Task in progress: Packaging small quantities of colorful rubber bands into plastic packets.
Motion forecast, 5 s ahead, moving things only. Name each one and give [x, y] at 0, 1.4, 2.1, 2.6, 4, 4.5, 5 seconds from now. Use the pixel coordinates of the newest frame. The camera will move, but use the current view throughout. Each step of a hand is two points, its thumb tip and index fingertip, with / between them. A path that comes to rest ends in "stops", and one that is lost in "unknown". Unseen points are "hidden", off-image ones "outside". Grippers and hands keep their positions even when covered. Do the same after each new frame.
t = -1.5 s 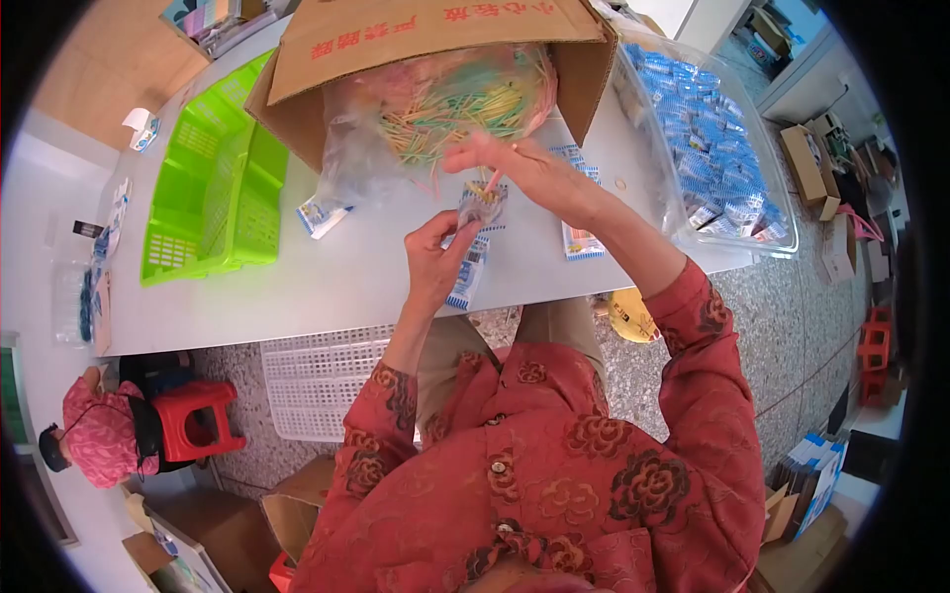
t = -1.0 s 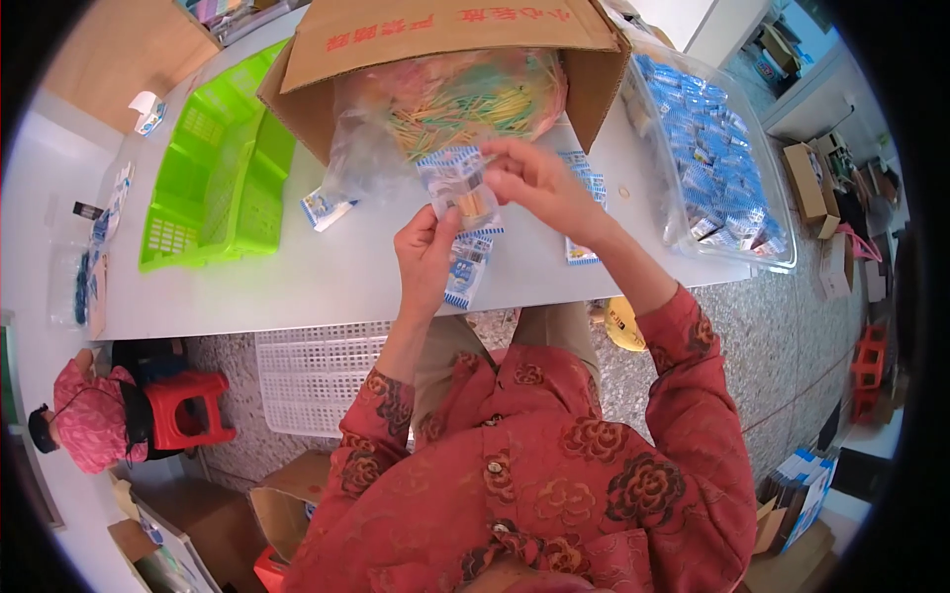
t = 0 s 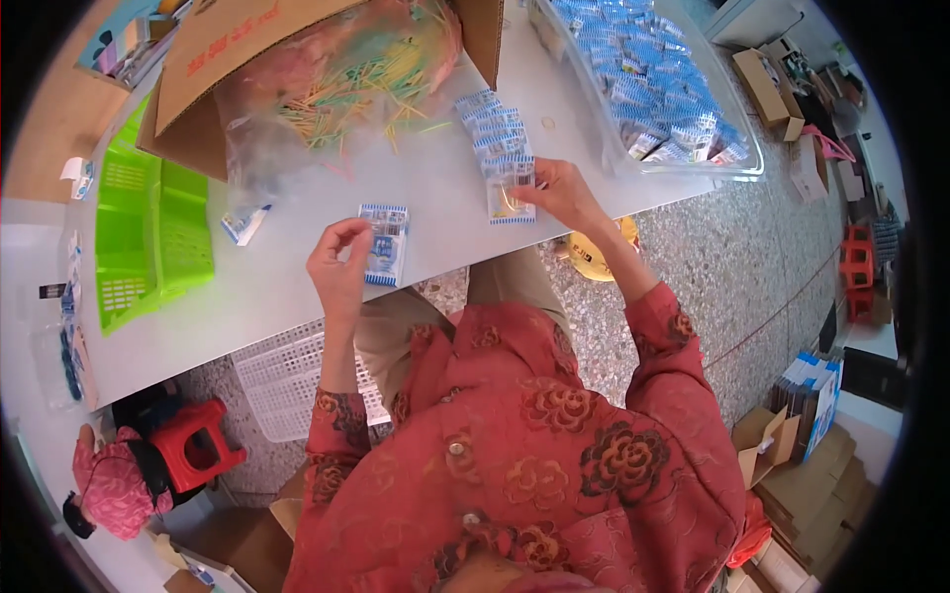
blue and clear plastic packet: [384, 243] [371, 236] [411, 229] [405, 244] [371, 262] [378, 262] [394, 268]
left hand: [365, 233]/[360, 223] [371, 240]/[366, 242] [367, 232]/[365, 247] [403, 252]/[402, 258] [392, 257]/[383, 274] [400, 257]/[387, 277] [412, 269]/[403, 273]
right hand: [513, 193]/[506, 181] [383, 213]/[386, 210] [423, 207]/[419, 191] [413, 224]/[412, 216] [420, 253]/[399, 242] [422, 260]/[404, 252] [420, 268]/[414, 260]

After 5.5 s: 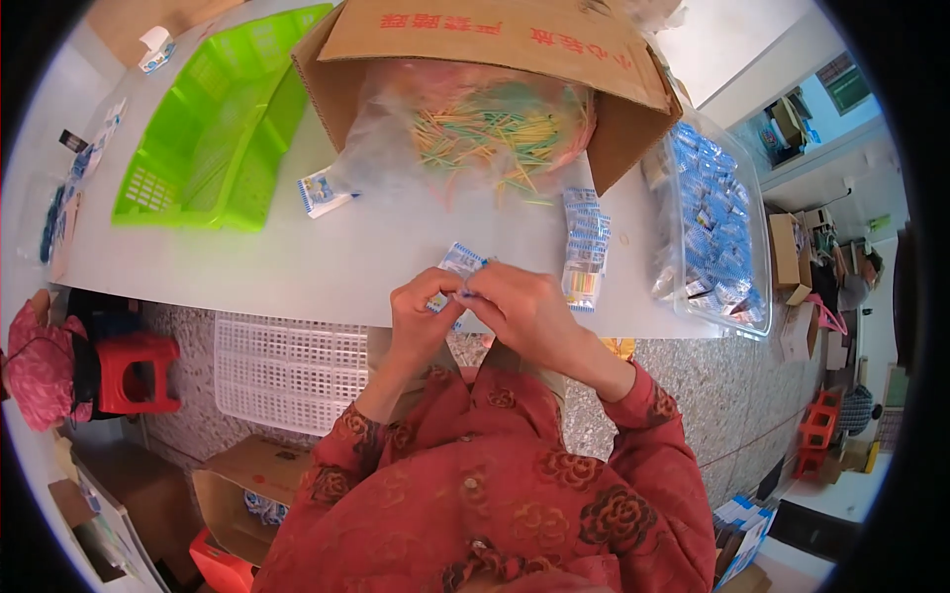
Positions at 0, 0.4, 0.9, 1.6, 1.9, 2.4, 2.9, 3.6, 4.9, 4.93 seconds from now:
blue and clear plastic packet: [460, 298] [418, 248] [422, 259] [416, 259] [413, 257] [411, 255] [468, 265] [467, 273] [470, 232] [473, 232]
bunch of colorful bands: hidden hidden hidden hidden [479, 100] [511, 222] [536, 229] [517, 246] [470, 228] [470, 239]
left hand: [463, 297]/[459, 289] [423, 266]/[418, 262] [422, 278]/[415, 275] [418, 276]/[412, 272] [414, 275]/[410, 270] [412, 266]/[404, 263] [456, 279]/[453, 273] [470, 282]/[468, 274] [466, 259]/[466, 247] [464, 258]/[465, 246]
right hand: [473, 300]/[475, 293] [478, 147]/[473, 142] [469, 119]/[463, 116] [439, 118]/[440, 115] [477, 107]/[475, 101] [499, 228]/[503, 221] [507, 248]/[508, 243] [496, 264]/[495, 252] [498, 221]/[481, 210] [496, 225]/[482, 214]

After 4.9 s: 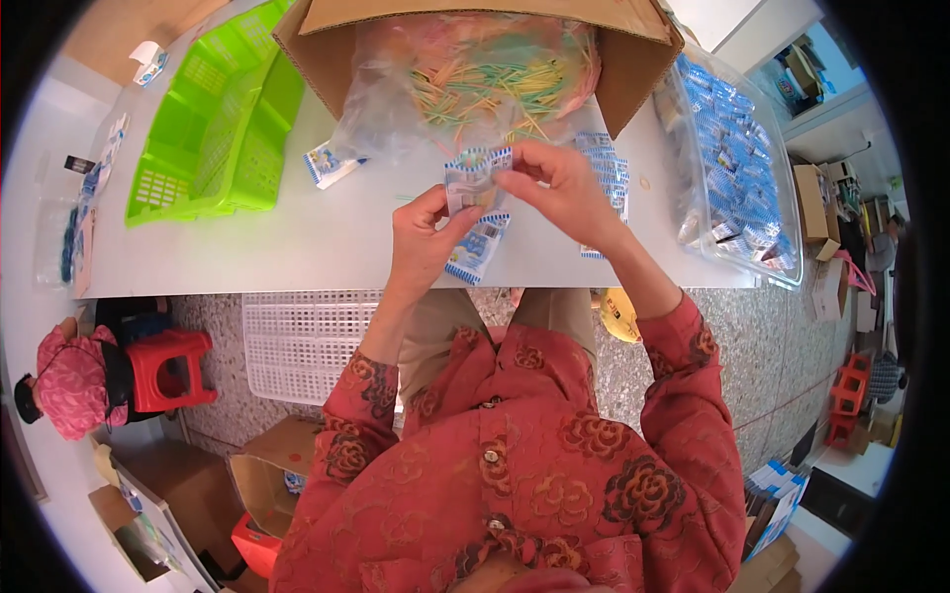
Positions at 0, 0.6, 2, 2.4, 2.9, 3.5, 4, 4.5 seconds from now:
blue and clear plastic packet: [477, 181] [485, 210] [600, 238] stops
blue and clear plastic packet: [475, 251] [475, 251] [474, 240] [479, 236] [483, 247] [480, 256] [487, 268] [466, 258]
bunch of colorful bands: [477, 190] [489, 222] hidden hidden hidden hidden hidden hidden
left hand: [474, 211]/[474, 199] [475, 221]/[472, 212] [456, 242]/[449, 228] [457, 239]/[452, 234] [471, 264]/[464, 271] [477, 271]/[465, 278] [480, 280]/[469, 282] [469, 265]/[465, 253]
right hand: [501, 172]/[486, 163] [507, 201]/[500, 201] [519, 230]/[520, 203] [490, 229]/[493, 225] [496, 248]/[494, 228] [506, 256]/[501, 231] [501, 281]/[498, 260] [478, 261]/[484, 254]

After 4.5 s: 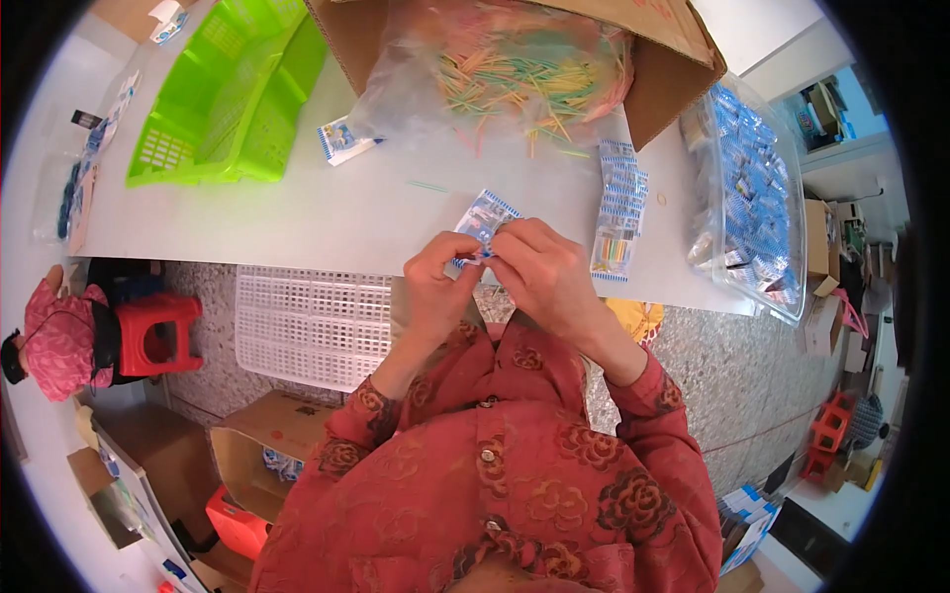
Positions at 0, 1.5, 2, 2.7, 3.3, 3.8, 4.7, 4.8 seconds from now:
blue and clear plastic packet: [478, 254] [413, 226] [425, 228] [427, 229] [428, 231] [426, 229] [417, 230] [416, 227]
bunch of colorful bands: hidden hidden hidden hidden hidden [501, 55] [527, 166] [527, 165]
left hand: [479, 261]/[477, 248] [413, 238]/[410, 222] [422, 240]/[419, 233] [424, 241]/[420, 237] [422, 243]/[420, 236] [424, 241]/[420, 235] [415, 240]/[413, 232] [416, 237]/[412, 232]
right hand: [492, 259]/[499, 253] [514, 122]/[507, 115] [488, 67]/[478, 62] [499, 66]/[502, 63] [478, 78]/[481, 75] [511, 69]/[503, 62] [515, 174]/[518, 167] [518, 172]/[521, 167]

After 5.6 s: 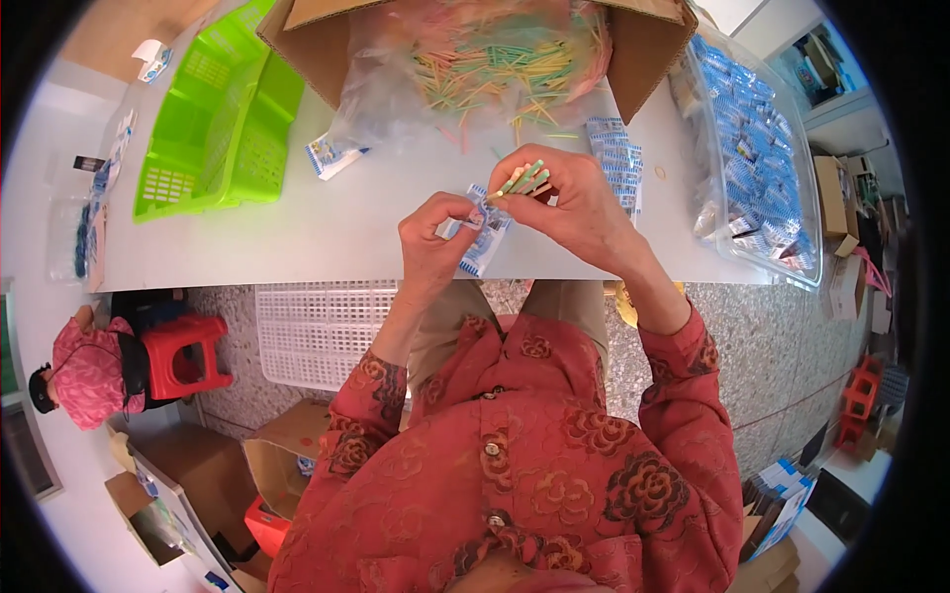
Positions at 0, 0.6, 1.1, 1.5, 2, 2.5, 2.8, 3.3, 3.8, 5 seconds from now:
blue and clear plastic packet: [475, 212] [476, 205] [483, 182] [488, 187] [506, 203] [562, 239] [614, 233] [616, 221] [622, 228] [622, 228]
blue and clear plastic packet: [481, 251] [481, 251] [481, 251] [481, 251] [481, 251] [481, 251] [481, 251] [481, 251] [480, 229] [506, 224]
bunch of colorful bands: [521, 179] [514, 171] [486, 172] [488, 195] [503, 214] [545, 246] [603, 237] [609, 220] hidden hidden
left hand: [474, 224]/[472, 213] [477, 214]/[475, 204] [481, 211]/[482, 198] [466, 198]/[475, 186] [491, 212]/[483, 197] [519, 247]/[519, 236] [463, 235]/[462, 224] [466, 235]/[447, 211] [461, 222]/[452, 211] [459, 209]/[455, 211]
right hand: [502, 202]/[500, 191] [502, 191]/[495, 177] [516, 150]/[503, 135] [515, 177]/[513, 175] [514, 196]/[505, 183] [560, 237]/[551, 220] [612, 234]/[614, 224] [626, 218]/[638, 196] [559, 219]/[562, 193] [525, 210]/[518, 193]

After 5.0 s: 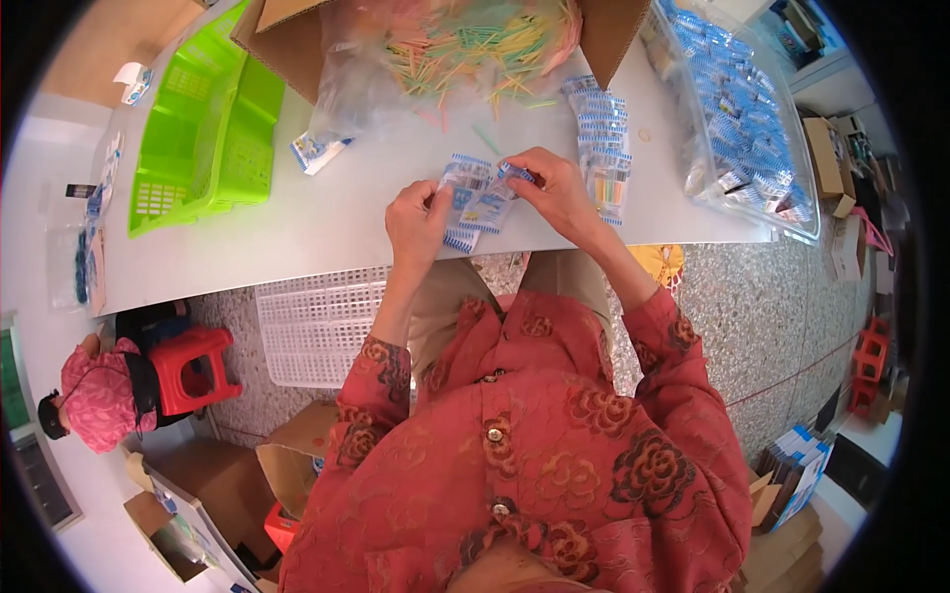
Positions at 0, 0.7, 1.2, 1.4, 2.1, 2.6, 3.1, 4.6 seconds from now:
blue and clear plastic packet: [491, 197] [490, 211] [469, 216] [473, 213] [473, 220] [481, 208] [460, 205] [422, 188]
left hand: [446, 190]/[443, 193] [478, 214]/[467, 221] [471, 213]/[463, 214] [473, 215]/[464, 215] [475, 221]/[467, 225] [493, 227]/[480, 226] [488, 220]/[474, 204] [441, 209]/[436, 205]
right hand: [511, 184]/[503, 168] [500, 198]/[498, 175] [501, 205]/[496, 174] [504, 205]/[493, 178] [508, 212]/[493, 193] [508, 220]/[508, 197] [502, 207]/[502, 202] [524, 57]/[518, 54]

